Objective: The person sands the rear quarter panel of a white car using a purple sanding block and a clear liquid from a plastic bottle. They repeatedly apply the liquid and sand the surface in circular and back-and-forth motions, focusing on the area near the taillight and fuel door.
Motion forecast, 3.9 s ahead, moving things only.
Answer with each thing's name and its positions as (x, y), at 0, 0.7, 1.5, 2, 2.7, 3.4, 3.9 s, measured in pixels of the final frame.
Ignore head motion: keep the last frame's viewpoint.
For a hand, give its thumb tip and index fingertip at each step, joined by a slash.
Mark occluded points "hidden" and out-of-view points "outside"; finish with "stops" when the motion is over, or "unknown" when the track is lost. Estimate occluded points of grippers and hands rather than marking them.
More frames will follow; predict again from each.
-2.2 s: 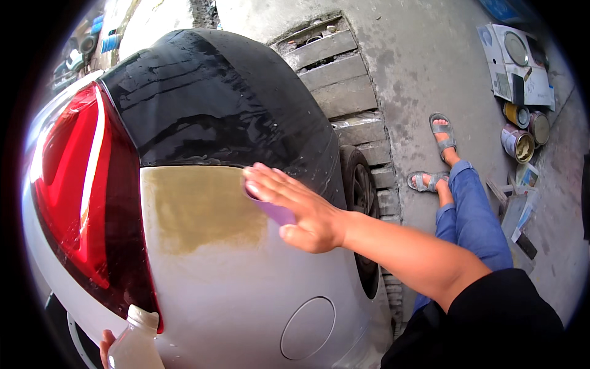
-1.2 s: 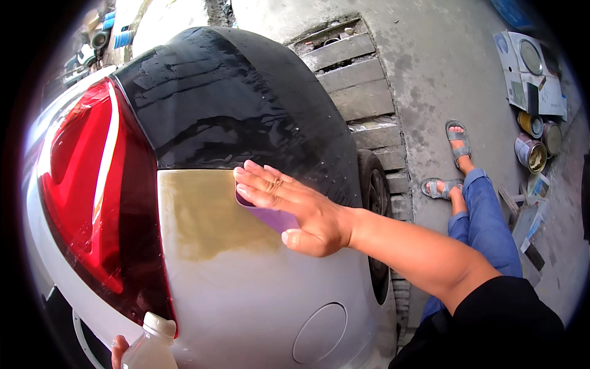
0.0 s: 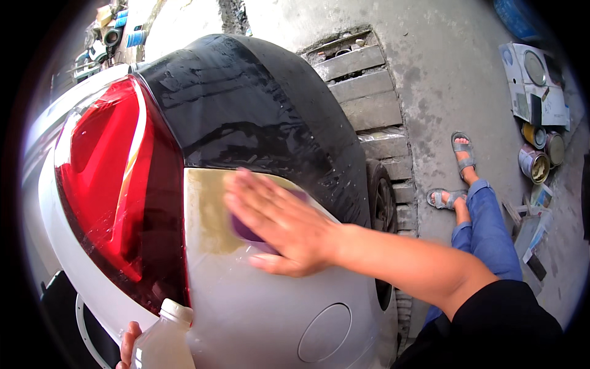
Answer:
purple sandpaper sheet: (263, 221) (276, 225) (314, 243) (298, 218) (317, 217) (306, 213) (318, 239)
clear plastic bottle with white cap: (164, 342) (163, 334) (159, 335) (156, 336) (153, 336) (149, 334) (152, 332)
left hand: (157, 358)/(129, 330) (175, 347)/(114, 320) (165, 366)/(125, 323) (162, 358)/(117, 329) (140, 319)/(124, 323) (127, 314)/(116, 320) (132, 313)/(116, 316)
right hand: (257, 259)/(233, 196) (250, 259)/(255, 189) (301, 264)/(303, 215) (293, 241)/(274, 189) (328, 237)/(291, 195) (315, 232)/(282, 189) (304, 267)/(297, 222)

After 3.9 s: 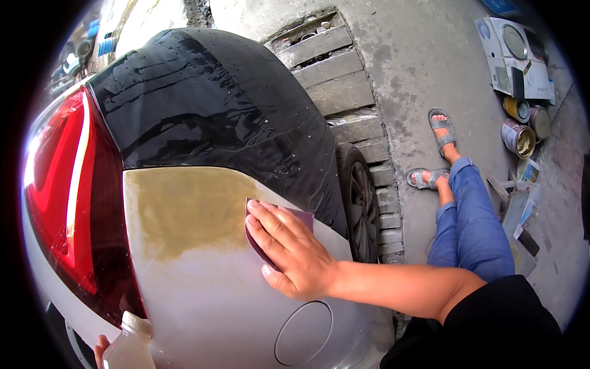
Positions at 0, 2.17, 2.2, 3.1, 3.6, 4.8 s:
purple sandpaper sheet: (278, 235) (251, 239) (260, 251) (272, 210) (277, 228) (274, 218)
left hand: (108, 331)/(95, 336) outside/(88, 348) outside/(88, 351) outside/(84, 350) outside/(94, 338) outside/(93, 337)
right hand: (267, 268)/(251, 218) (223, 280)/(217, 215) (233, 294)/(222, 233) (234, 250)/(241, 188) (254, 262)/(248, 209) (279, 237)/(259, 187)

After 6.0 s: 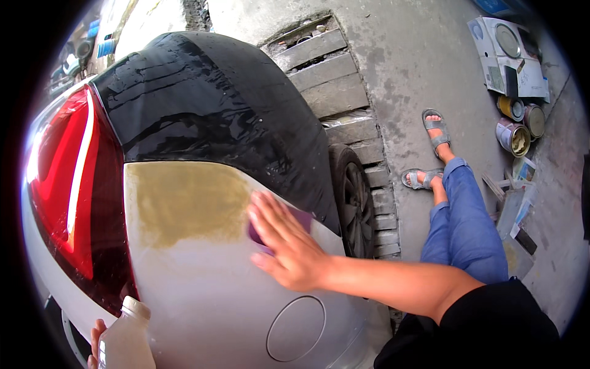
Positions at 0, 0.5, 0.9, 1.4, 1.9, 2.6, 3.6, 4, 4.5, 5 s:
purple sandpaper sheet: (278, 227) (244, 227) (227, 236) (257, 275) (224, 238) (224, 273) (205, 279) (207, 283) (175, 200) (181, 232)
clear plastic bottle with white cap: (126, 341) (130, 345) (132, 345) (134, 344) (135, 345) (134, 345) (135, 348) (129, 350) (138, 345) (135, 349)
left hand: (120, 363)/(89, 328) outside/(94, 326) outside/(88, 331) outside/(85, 338) outside/(87, 342) outside/(89, 341) outside/(90, 340) outside/(90, 359) outside/(92, 344) outside/(94, 344)
right hand: (255, 259)/(253, 207) (213, 272)/(205, 207) (203, 288)/(186, 224) (243, 321)/(219, 271) (204, 287)/(183, 219) (217, 323)/(183, 275) (196, 339)/(153, 280) (197, 337)/(162, 285) (157, 247)/(138, 180) (166, 275)/(137, 215)

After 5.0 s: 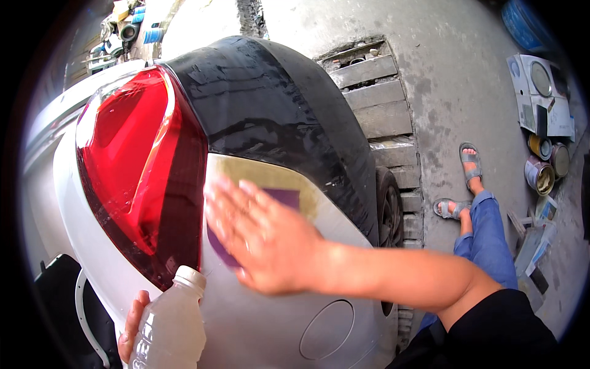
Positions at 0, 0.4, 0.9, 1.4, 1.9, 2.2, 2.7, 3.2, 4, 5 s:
purple sandpaper sheet: (255, 223) (263, 237) (260, 207) (300, 273) (302, 231) (308, 269) (269, 236) (268, 237) (284, 221) (321, 247)
clear plastic bottle with white cap: (171, 327) (171, 324) (172, 321) (173, 322) (173, 324) (174, 322) (171, 323) (173, 322) (163, 313) (156, 315)
left hand: outside/(122, 315) outside/(113, 312) outside/(113, 311) outside/(117, 310) outside/(118, 316) outside/(124, 329) outside/(113, 300) outside/(123, 327) (183, 342)/(129, 289) (159, 309)/(128, 284)
right hand: (229, 260)/(212, 199) (243, 284)/(219, 220) (226, 255)/(224, 182) (280, 312)/(270, 260) (271, 267)/(274, 204) (288, 311)/(279, 263) (244, 287)/(231, 223) (237, 285)/(225, 218) (248, 261)/(249, 195) (287, 278)/(297, 224)

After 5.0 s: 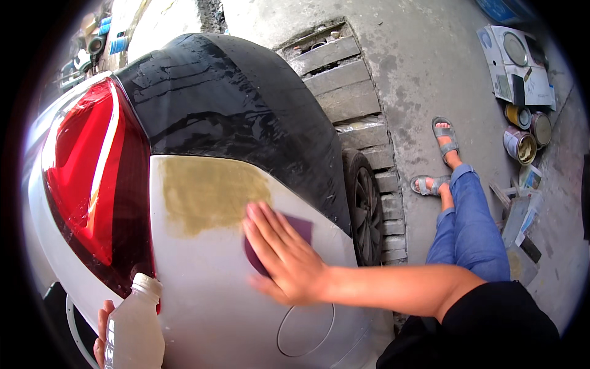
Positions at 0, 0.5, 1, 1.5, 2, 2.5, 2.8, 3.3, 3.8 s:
purple sandpaper sheet: (278, 242) (256, 210) (279, 262) (269, 199) (263, 198) (267, 186) (217, 185) (268, 186) (256, 183)
clear plastic bottle with white cap: (136, 330) (137, 328) (141, 330) (140, 328) (141, 328) (144, 330) (147, 333) stops
left hand: (136, 324)/(105, 303) (137, 351)/(106, 309) (140, 363)/(102, 311) outside/(93, 320) outside/(94, 321) outside/(91, 329) outside/(93, 333) unknown
right hand: (249, 278)/(249, 220) (222, 247)/(227, 185) (258, 305)/(248, 254) (233, 239)/(241, 178) (253, 237)/(234, 185) (266, 224)/(238, 175) (217, 230)/(178, 177) (270, 223)/(243, 174) (253, 227)/(224, 175)

